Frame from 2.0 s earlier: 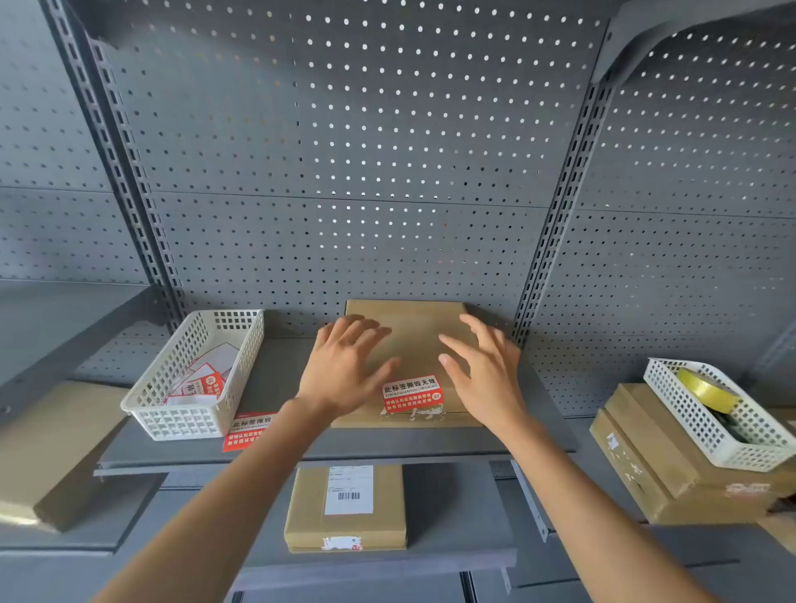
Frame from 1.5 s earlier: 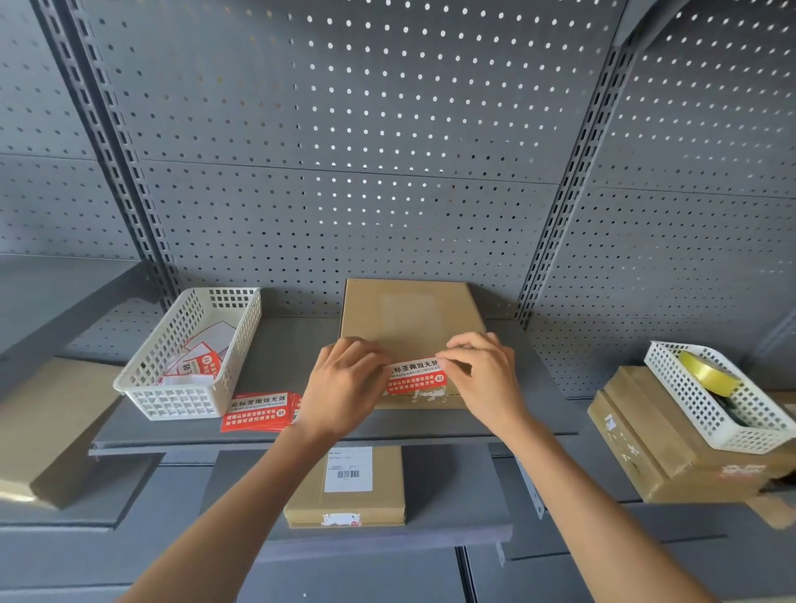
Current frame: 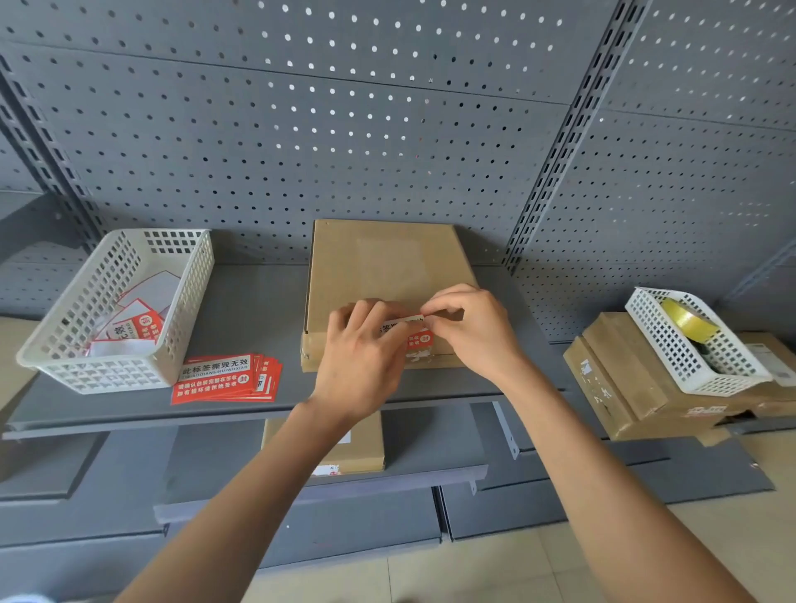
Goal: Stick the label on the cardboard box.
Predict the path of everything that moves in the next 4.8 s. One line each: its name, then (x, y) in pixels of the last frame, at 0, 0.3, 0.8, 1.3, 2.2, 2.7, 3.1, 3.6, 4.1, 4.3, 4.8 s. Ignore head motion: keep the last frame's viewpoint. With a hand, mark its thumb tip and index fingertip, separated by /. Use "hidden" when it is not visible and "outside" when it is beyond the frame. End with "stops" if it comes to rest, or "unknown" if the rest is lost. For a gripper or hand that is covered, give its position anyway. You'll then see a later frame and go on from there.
left hand: (395, 337)/(414, 322) (396, 337)/(415, 320) (397, 338)/(414, 323) (404, 335)/(405, 325) (406, 309)/(409, 315) (401, 318)/(398, 319) (401, 316)/(400, 318) (386, 317)/(383, 322) (385, 319)/(382, 322) (387, 321)/(383, 318) (369, 334)/(370, 318)
right hand: (422, 319)/(415, 313) (419, 320)/(417, 316) (419, 315)/(420, 317) (422, 307)/(423, 316) (415, 314)/(418, 315) (424, 312)/(425, 318) (416, 314)/(420, 319) (420, 314)/(421, 320) (400, 318)/(400, 324) stops

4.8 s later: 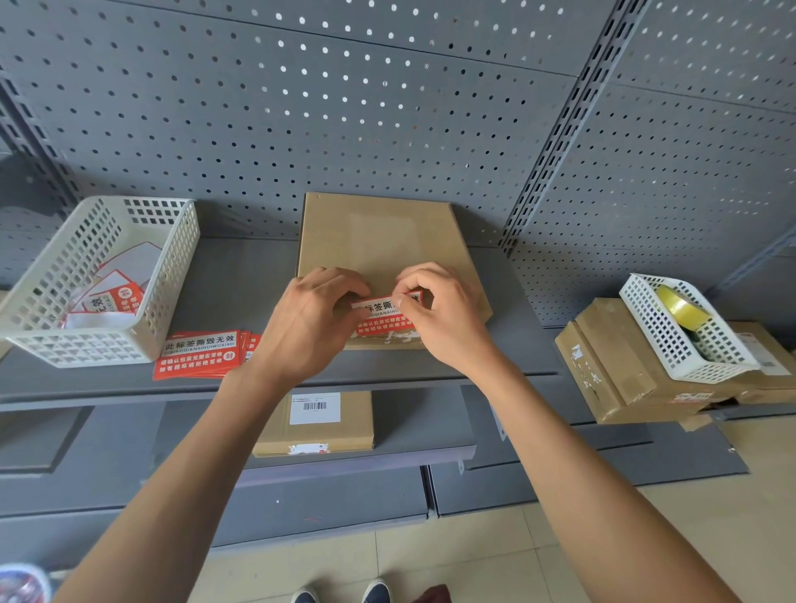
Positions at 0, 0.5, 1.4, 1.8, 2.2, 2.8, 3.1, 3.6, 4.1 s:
red and white seal label: (384, 316) (385, 316) (381, 317) (381, 317) (380, 317) (390, 315) (388, 316) (403, 320) (402, 321)
left hand: (360, 313)/(361, 296) (361, 313)/(362, 303) (351, 306)/(362, 295) (356, 312)/(361, 294) (358, 312)/(358, 305) (360, 310)/(358, 309) (364, 310)/(358, 306) (407, 312)/(404, 306) (401, 315)/(401, 311)
right hand: (397, 296)/(395, 301) (398, 301)/(396, 296) (374, 301)/(374, 309) (374, 299)/(372, 309) (375, 301)/(374, 309) (420, 311)/(425, 312) (422, 309)/(425, 315) (420, 318)/(428, 318) (423, 320)/(427, 319)

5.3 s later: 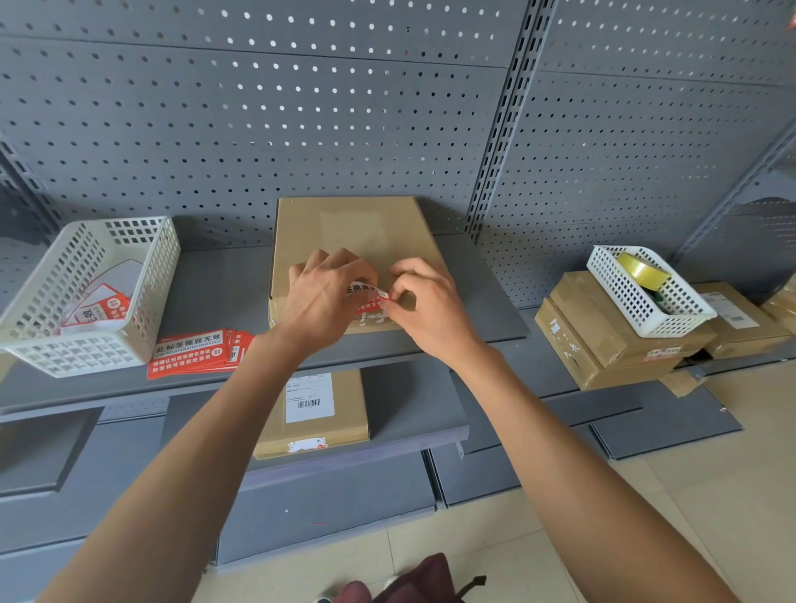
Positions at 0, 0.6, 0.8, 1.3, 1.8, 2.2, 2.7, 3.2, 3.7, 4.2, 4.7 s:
left hand: (374, 289)/(370, 287) (376, 293)/(371, 279) (377, 300)/(371, 278) (379, 300)/(372, 278) (372, 303)/(368, 264) (358, 306)/(355, 271) (359, 307)/(355, 278) (359, 303)/(351, 277) (355, 307)/(354, 271) (346, 307)/(352, 273) (348, 307)/(353, 274)
right hand: (383, 304)/(395, 310) (382, 303)/(395, 305) (385, 306)/(392, 307) (378, 304)/(390, 301) (376, 304)/(379, 307) (381, 306)/(381, 306) (380, 306)/(379, 309) (374, 311)/(382, 310) (368, 312)/(378, 305) (365, 310)/(379, 307) (356, 310)/(363, 304)

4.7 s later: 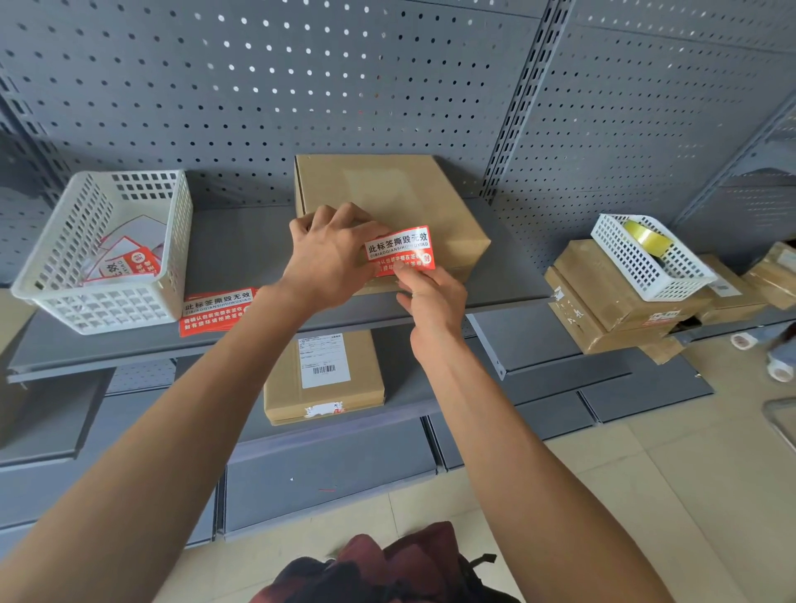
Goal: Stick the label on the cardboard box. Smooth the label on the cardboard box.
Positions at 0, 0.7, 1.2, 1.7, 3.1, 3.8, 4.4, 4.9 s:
flat brown cardboard box: (383, 223) (383, 223) (383, 223) (383, 223) (383, 223) (383, 223) (385, 221) (381, 199)
red and white seal label: (399, 251) (396, 252) (398, 254) (403, 259) (419, 213) (412, 226) (418, 258) (414, 206)
left hand: (384, 263)/(388, 230) (371, 264)/(388, 225) (388, 263)/(391, 232) (384, 245)/(381, 241) (398, 203)/(396, 216) (386, 209)/(384, 222) (398, 250)/(394, 253) (388, 194)/(385, 199)
right hand: (394, 266)/(401, 260) (399, 267)/(402, 262) (401, 266)/(401, 272) (405, 263)/(409, 269) (425, 222)/(440, 216) (435, 224)/(439, 224) (433, 251)/(439, 252) (437, 203)/(445, 204)

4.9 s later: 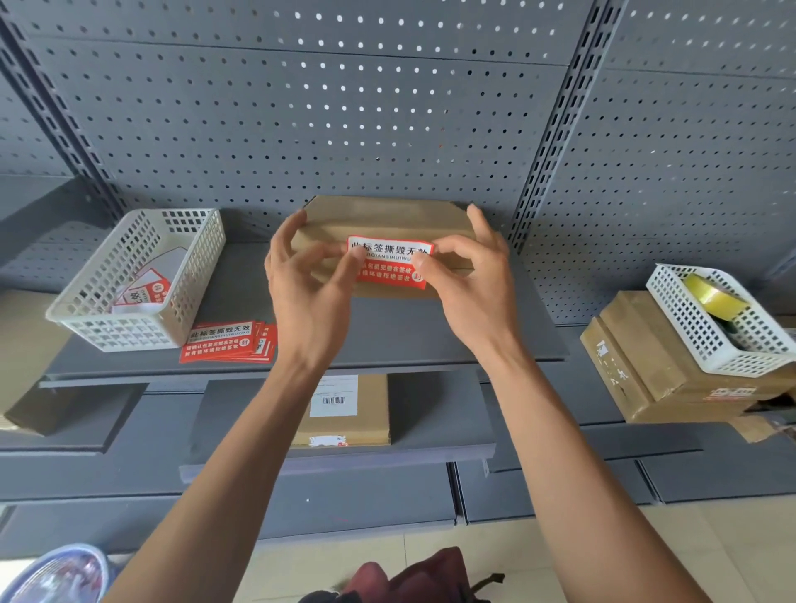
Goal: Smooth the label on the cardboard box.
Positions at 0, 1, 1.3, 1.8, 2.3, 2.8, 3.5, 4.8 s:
flat brown cardboard box: (386, 244) (398, 213) (401, 212) (398, 214) (397, 217) (398, 219) stops
red and white seal label: (388, 262) (384, 212) (388, 209) (388, 210) (385, 213) (385, 214) stops
left hand: (360, 249)/(359, 254) (355, 188)/(356, 212) (356, 186)/(355, 208) (356, 189)/(351, 208) (358, 194)/(348, 214) (357, 197)/(349, 215) (341, 205)/(339, 203) (347, 188)/(338, 190)
right hand: (415, 259)/(418, 262) (410, 202)/(418, 217) (410, 201)/(418, 216) (411, 201)/(416, 215) (406, 201)/(418, 212) (409, 201)/(423, 207) (430, 209)/(438, 169) (420, 187)/(437, 172)

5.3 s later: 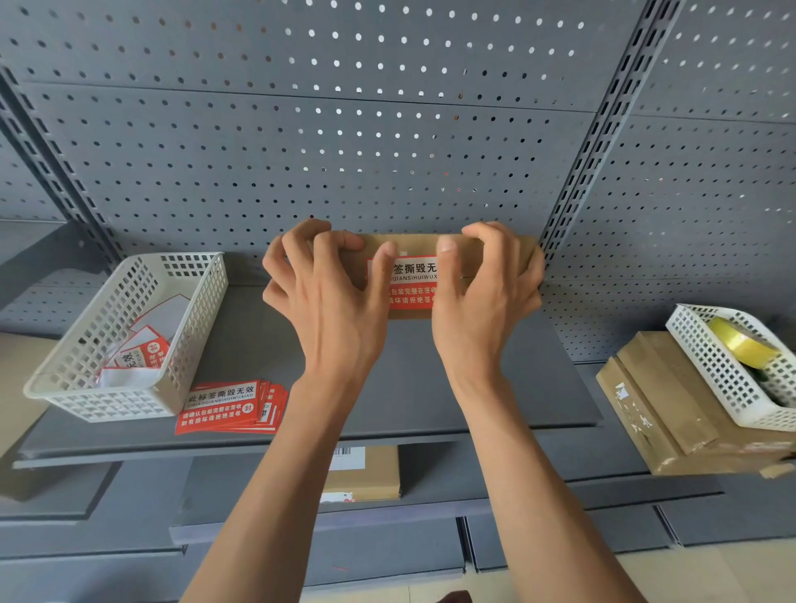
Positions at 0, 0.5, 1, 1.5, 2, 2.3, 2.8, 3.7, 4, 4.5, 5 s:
left hand: (390, 245)/(362, 249) (379, 259)/(359, 247) (376, 257)/(362, 245) (385, 274)/(363, 246) (370, 274)/(362, 244) (410, 280)/(365, 246) (395, 286)/(361, 245) (402, 297)/(359, 240) (386, 305)/(359, 242) (378, 301)/(362, 244) (383, 312)/(360, 243)
right hand: (452, 239)/(468, 231) (442, 249)/(467, 231) (450, 249)/(467, 232) (430, 260)/(469, 228) (454, 262)/(462, 224) (427, 261)/(454, 229) (435, 269)/(458, 231) (425, 278)/(463, 228) (446, 281)/(469, 232) (431, 283)/(465, 229) (410, 293)/(463, 225)

